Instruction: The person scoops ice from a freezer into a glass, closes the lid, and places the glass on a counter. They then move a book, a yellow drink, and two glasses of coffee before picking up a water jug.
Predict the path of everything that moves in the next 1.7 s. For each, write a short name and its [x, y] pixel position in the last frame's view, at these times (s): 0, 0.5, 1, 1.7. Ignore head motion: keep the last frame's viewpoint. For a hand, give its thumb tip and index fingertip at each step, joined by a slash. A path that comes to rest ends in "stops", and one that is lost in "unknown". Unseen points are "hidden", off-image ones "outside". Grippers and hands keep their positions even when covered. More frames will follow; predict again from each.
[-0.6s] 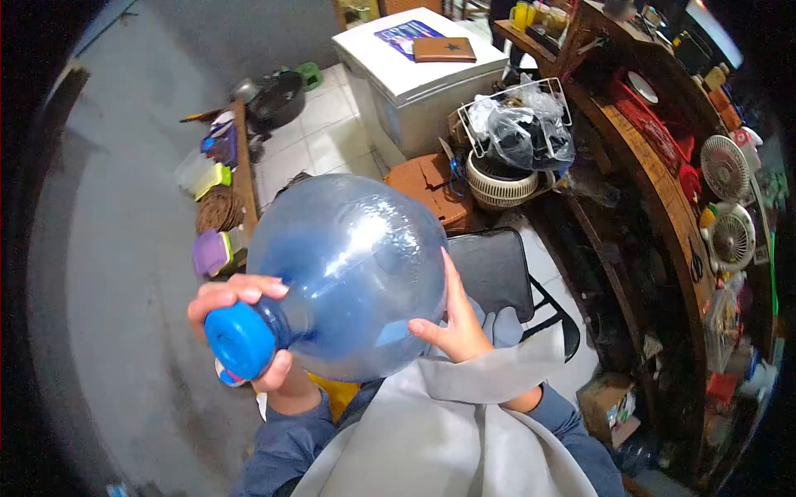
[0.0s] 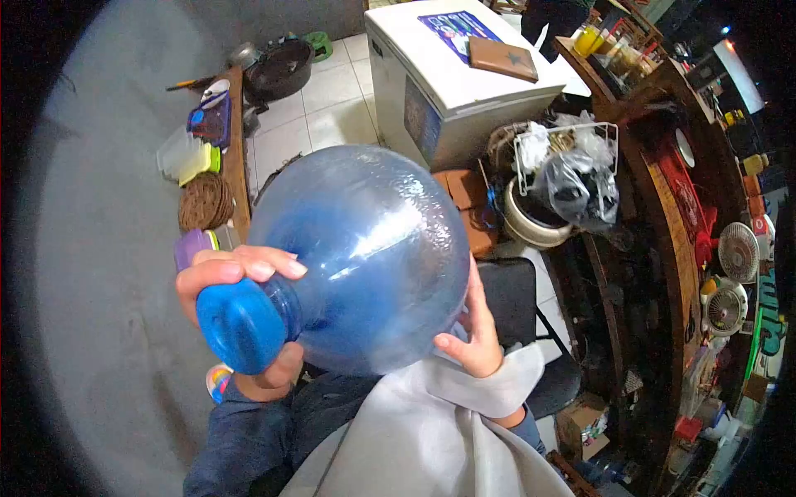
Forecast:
large blue water jug: [348, 266] [238, 84] [268, 19] [358, 36]
left hand: [317, 349]/[232, 272] [222, 78]/[204, 58] [271, 3]/outside [357, 24]/[356, 19]
right hand: [437, 336]/[467, 259] [290, 104]/[323, 82] [304, 26]/[322, 34] [377, 47]/[378, 59]

